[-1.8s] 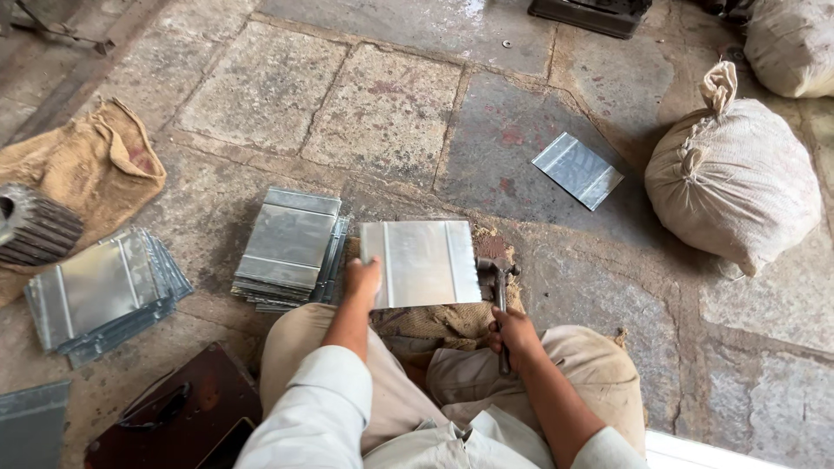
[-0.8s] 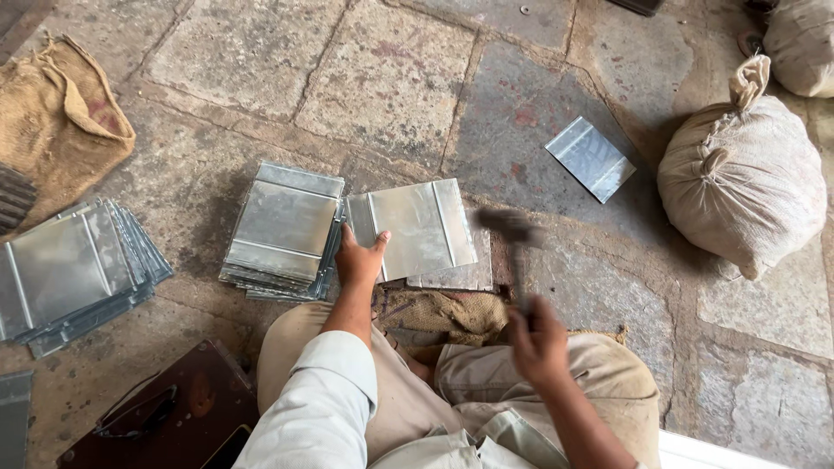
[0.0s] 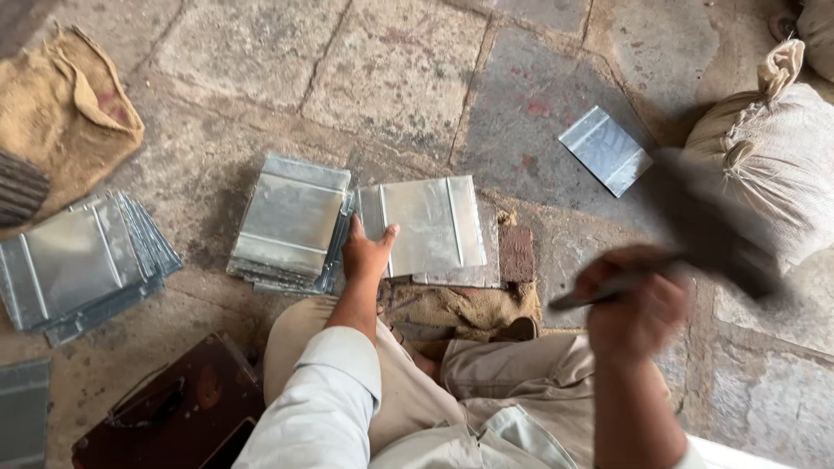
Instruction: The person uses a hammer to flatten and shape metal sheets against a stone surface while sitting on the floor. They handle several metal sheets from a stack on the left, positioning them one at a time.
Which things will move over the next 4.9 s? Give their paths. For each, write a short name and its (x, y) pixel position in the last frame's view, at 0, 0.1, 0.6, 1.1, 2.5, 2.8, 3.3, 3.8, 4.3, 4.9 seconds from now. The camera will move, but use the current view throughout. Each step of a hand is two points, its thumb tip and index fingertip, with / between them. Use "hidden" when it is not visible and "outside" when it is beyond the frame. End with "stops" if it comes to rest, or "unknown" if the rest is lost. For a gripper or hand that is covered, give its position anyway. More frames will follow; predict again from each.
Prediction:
hammer: (684, 248) (737, 348) (574, 229) (485, 267) (496, 250) (697, 341) (582, 233) (474, 271) (466, 270) (468, 265)
ribbed metal sheet: (421, 225) (422, 226) (419, 228) (416, 230) (418, 231) (419, 234) (414, 235) (407, 237) (414, 246) (414, 246)
dark brown case with handle: (180, 410) (180, 410) (180, 410) (180, 410) (180, 410) (180, 410) (180, 410) (180, 410) (180, 410) (157, 441)
left hand: (399, 229)/(351, 216) (399, 228)/(351, 215) (396, 231)/(350, 219) (393, 231)/(349, 221) (384, 232)/(345, 227) (385, 231)/(346, 225) (380, 237)/(341, 226) (375, 256)/(330, 227) (244, 332)/(221, 301) (267, 402)/(245, 389)
right hand: (635, 287)/(610, 275) (667, 343)/(628, 305) (561, 274)/(548, 281) (496, 286)/(490, 309) (506, 278)/(496, 304) (635, 347)/(591, 306) (575, 280)/(556, 291) (476, 290)/(477, 301) stops

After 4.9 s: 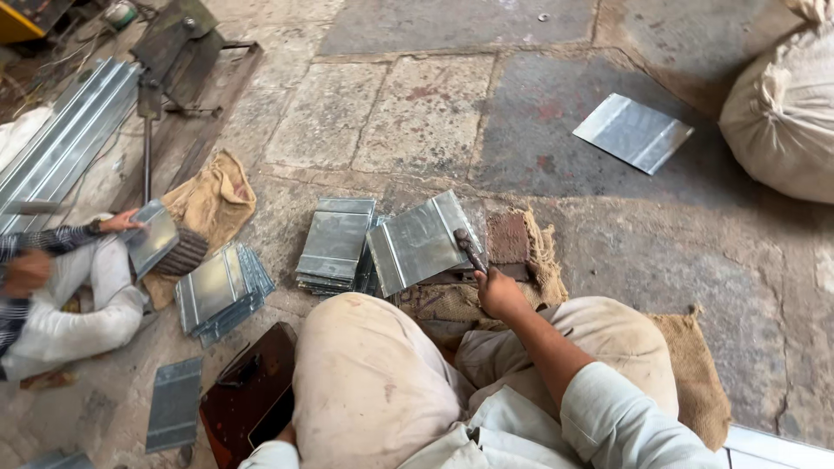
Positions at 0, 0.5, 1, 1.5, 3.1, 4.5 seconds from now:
hammer: (473, 254) (469, 258) (474, 259) (490, 256) (506, 247) (479, 246)
ribbed metal sheet: (422, 242) (422, 242) (422, 242) (422, 242) (441, 236) (442, 238)
dark brown case with handle: (250, 395) (265, 374) (284, 371) stops
left hand: (312, 365)/(303, 360) (315, 355)/(308, 352) (282, 294)/(268, 275) (393, 225)/(370, 218) (421, 240)/(383, 224) (422, 244)/(383, 223)
right hand: (477, 273)/(489, 282) (475, 274)/(485, 282) (477, 275)/(489, 280) (493, 270)/(506, 280) (504, 261)/(507, 271) (487, 260)/(495, 273)

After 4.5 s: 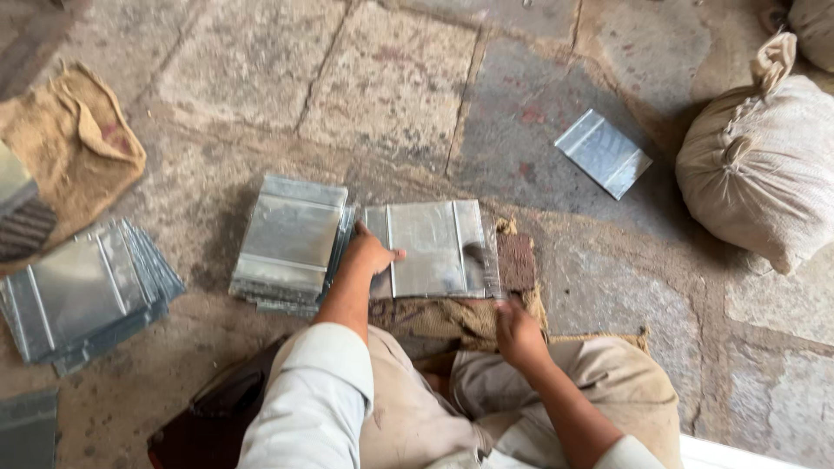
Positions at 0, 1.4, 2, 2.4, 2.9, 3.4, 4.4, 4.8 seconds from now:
hammer: (489, 276) (477, 272) (484, 269) (733, 280) (525, 214) (495, 263) (751, 261) (489, 249)
right hand: (502, 296)/(502, 307) (501, 287)/(499, 304) (501, 289)/(500, 308) (644, 307)/(617, 286) (545, 261)/(531, 273) (509, 291)/(503, 308) (692, 274)/(670, 257) (506, 281)/(507, 291)

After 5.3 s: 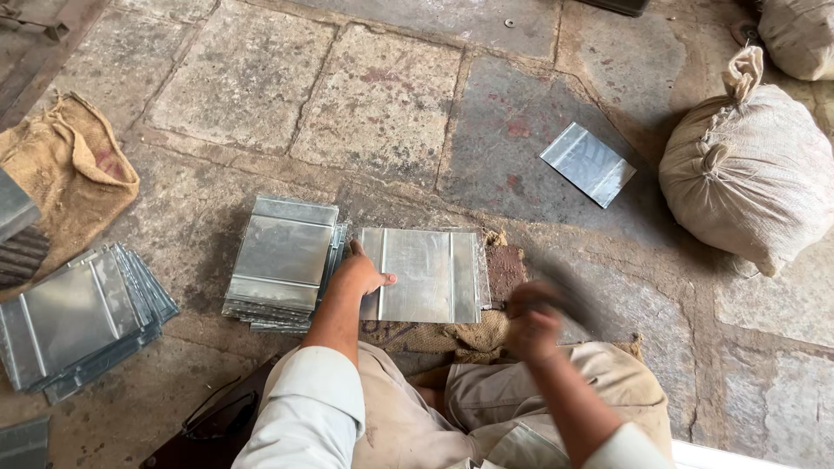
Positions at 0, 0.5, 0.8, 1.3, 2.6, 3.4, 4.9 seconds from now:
hammer: (558, 293) (724, 284) (469, 267) (619, 323) (628, 248) (469, 258) (493, 257)
ribbed metal sheet: (418, 275) (420, 278) (418, 279) (417, 280) (414, 282) (412, 283) (400, 269)
left hand: (395, 280)/(347, 240) (395, 281)/(348, 240) (394, 284)/(348, 240) (393, 283)/(346, 240) (389, 286)/(343, 239) (389, 287)/(343, 239) (379, 270)/(335, 222)
right hand: (522, 301)/(514, 301) (629, 308)/(608, 282) (490, 288)/(491, 301) (554, 296)/(533, 291) (560, 270)/(544, 252) (490, 279)/(488, 282) (498, 280)/(501, 273)

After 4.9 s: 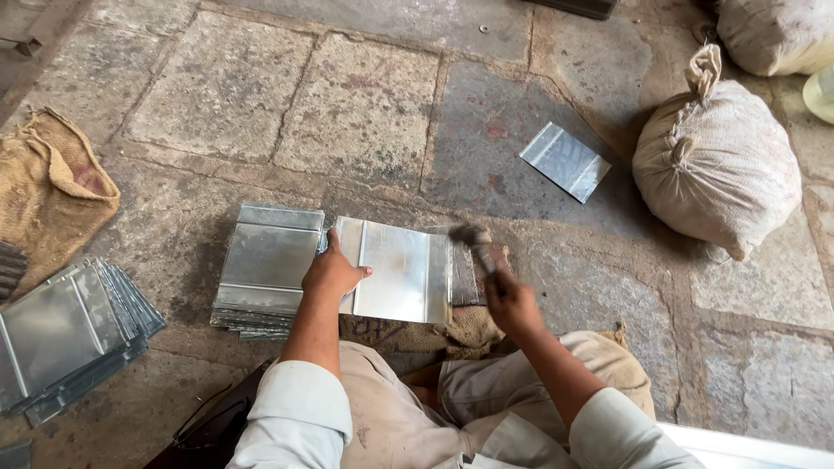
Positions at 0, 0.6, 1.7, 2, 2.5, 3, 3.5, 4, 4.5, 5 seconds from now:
hammer: (482, 255) (486, 247) (489, 244) (474, 259) (492, 258) (466, 273) (474, 257) (484, 269) (462, 271) (475, 267)
ribbed metal sheet: (392, 271) (394, 263) (392, 258) (392, 264) (392, 261) (389, 260) (386, 261) (385, 261) (383, 257) (382, 253)
left hand: (372, 272)/(326, 228) (371, 268)/(328, 228) (369, 260)/(325, 226) (369, 260)/(326, 227) (366, 260)/(324, 229) (363, 257)/(321, 226) (361, 256)/(320, 227) stops
right hand: (488, 278)/(491, 270) (489, 281)/(497, 259) (494, 277)/(498, 267) (485, 283)/(489, 268) (491, 284)/(493, 270) (481, 291)/(484, 279) (483, 288)/(489, 272) (482, 292)/(486, 279) (475, 295)/(480, 280) (481, 299)/(488, 286)

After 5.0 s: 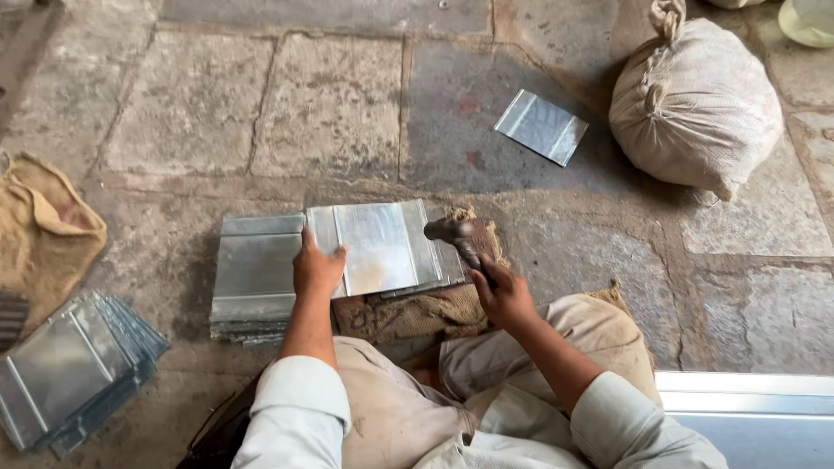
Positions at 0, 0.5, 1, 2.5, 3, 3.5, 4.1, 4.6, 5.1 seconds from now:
hammer: (464, 248) (477, 254) (504, 289) (550, 184) (460, 265) (481, 267) (516, 264) (637, 234) (573, 153)
ribbed metal sheet: (373, 248) (375, 252) (373, 251) (390, 244) (393, 244) (392, 239) (396, 241) stops
left hand: (347, 253)/(304, 232) (347, 253)/(306, 233) (331, 247)/(317, 245) (371, 246)/(325, 253) (374, 247)/(327, 249) (373, 243)/(329, 248) (373, 245)/(325, 244) stops
right hand: (474, 278)/(479, 265) (477, 278)/(478, 265) (504, 289)/(499, 296) (556, 234)/(558, 210) (476, 286)/(478, 271) (484, 287)/(484, 272) (497, 283)/(492, 271) (566, 258)/(568, 236) (553, 226)/(544, 217)

